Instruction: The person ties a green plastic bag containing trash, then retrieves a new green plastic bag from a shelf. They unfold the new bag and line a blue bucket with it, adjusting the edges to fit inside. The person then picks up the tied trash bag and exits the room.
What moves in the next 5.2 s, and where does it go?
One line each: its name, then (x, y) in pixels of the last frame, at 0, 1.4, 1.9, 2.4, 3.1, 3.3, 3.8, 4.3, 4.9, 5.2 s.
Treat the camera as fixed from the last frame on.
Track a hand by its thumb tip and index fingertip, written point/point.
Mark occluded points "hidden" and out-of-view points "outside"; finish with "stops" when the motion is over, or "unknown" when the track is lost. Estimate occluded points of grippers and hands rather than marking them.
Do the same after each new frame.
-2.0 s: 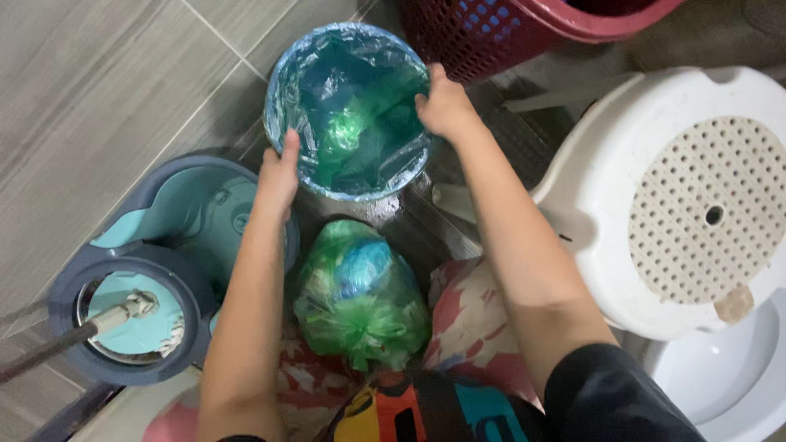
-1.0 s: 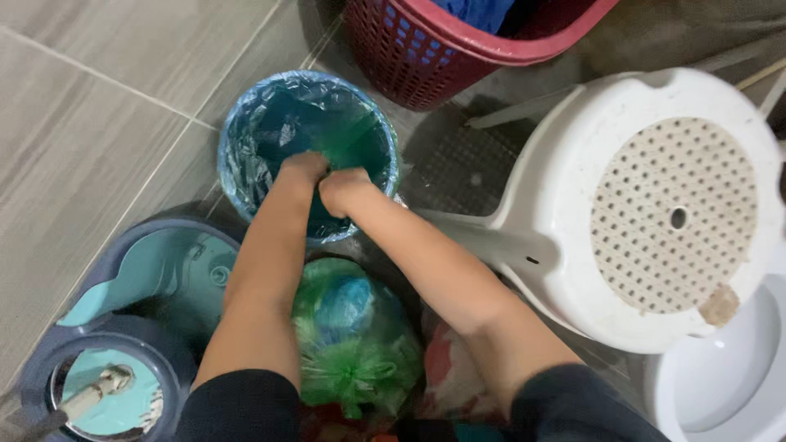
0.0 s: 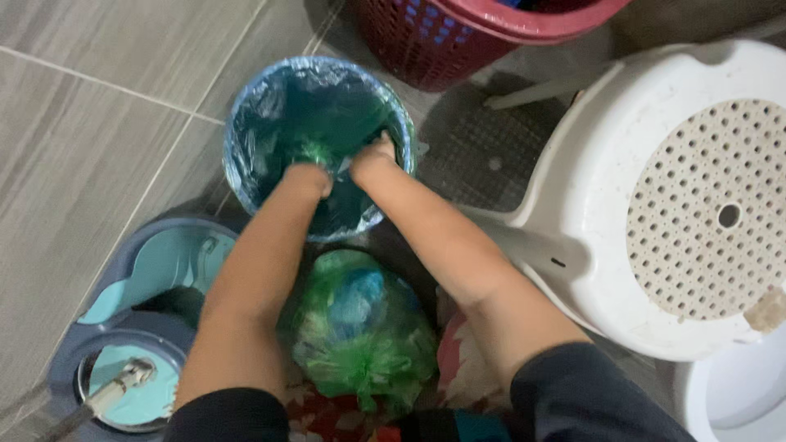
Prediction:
green plastic liner bag: (319, 145) (319, 141) (325, 161) (325, 161) (325, 161) (325, 161) (325, 161) (325, 161) hidden hidden
white plastic stool: (688, 206) (688, 206) (688, 206) (688, 206) (724, 252) outside outside outside (526, 42) (481, 17)
left hand: (322, 179)/(322, 178) (321, 241)/(319, 227) (365, 292)/(321, 242) (650, 329)/(555, 276) (691, 392)/(647, 368) outside/(724, 413) outside outside/(691, 401) (439, 191)/(410, 178) (383, 120)/(371, 124)
right hand: (356, 170)/(356, 157) (389, 167)/(403, 142) (406, 205)/(399, 98) outside outside outside unknown

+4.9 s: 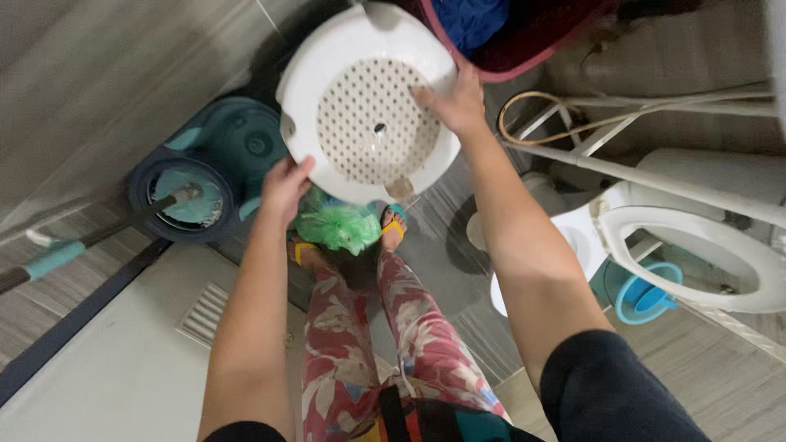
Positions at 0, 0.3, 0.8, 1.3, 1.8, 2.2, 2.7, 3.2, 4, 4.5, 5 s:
tied green trash bag: (338, 221) (338, 221) (338, 221) (338, 221) (302, 205) (305, 200) (293, 224) (283, 263) (308, 340) (302, 411) (324, 379)
white plastic stool: (371, 108) (363, 86) (339, 94) (329, 129) stops
white door with vent and metal knob: (135, 362) (135, 362) (135, 362) (135, 362) (135, 362) (135, 362) (135, 362) (135, 362) (135, 362) outside outside
left hand: (311, 161)/(308, 151) (300, 122)/(301, 118) (275, 121)/(273, 122) (282, 262)/(281, 271) (283, 273)/(283, 280) (289, 272)/(285, 277) (309, 288)/(303, 287) (288, 292)/(285, 287) outside outside outside
right hand: (417, 99)/(459, 55) (410, 64)/(448, 28) (396, 90)/(409, 61) (309, 231)/(306, 228) (314, 233)/(303, 226) (309, 229)/(300, 222) (310, 251)/(301, 244) (299, 301)/(288, 290) (286, 362)/(282, 349) outside/(268, 429) (296, 419)/(291, 401)

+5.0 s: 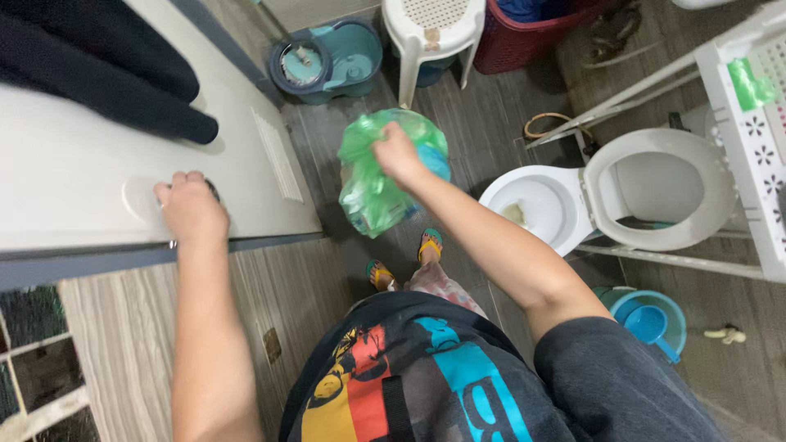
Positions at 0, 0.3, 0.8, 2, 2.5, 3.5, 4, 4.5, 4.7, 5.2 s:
tied green trash bag: (391, 169) (400, 163) (453, 179) (605, 402) outside outside outside outside outside outside
white door with vent and metal knob: (141, 153) (155, 118) (212, 98) (567, 278) outside stops
left hand: (212, 203)/(200, 183) (236, 173)/(225, 143) (380, 150)/(357, 94) (580, 290)/(578, 250) outside outside outside outside outside outside
right hand: (379, 146)/(383, 136) (400, 138)/(403, 129) (459, 152)/(465, 149) (642, 397)/(649, 390) outside outside outside outside outside outside

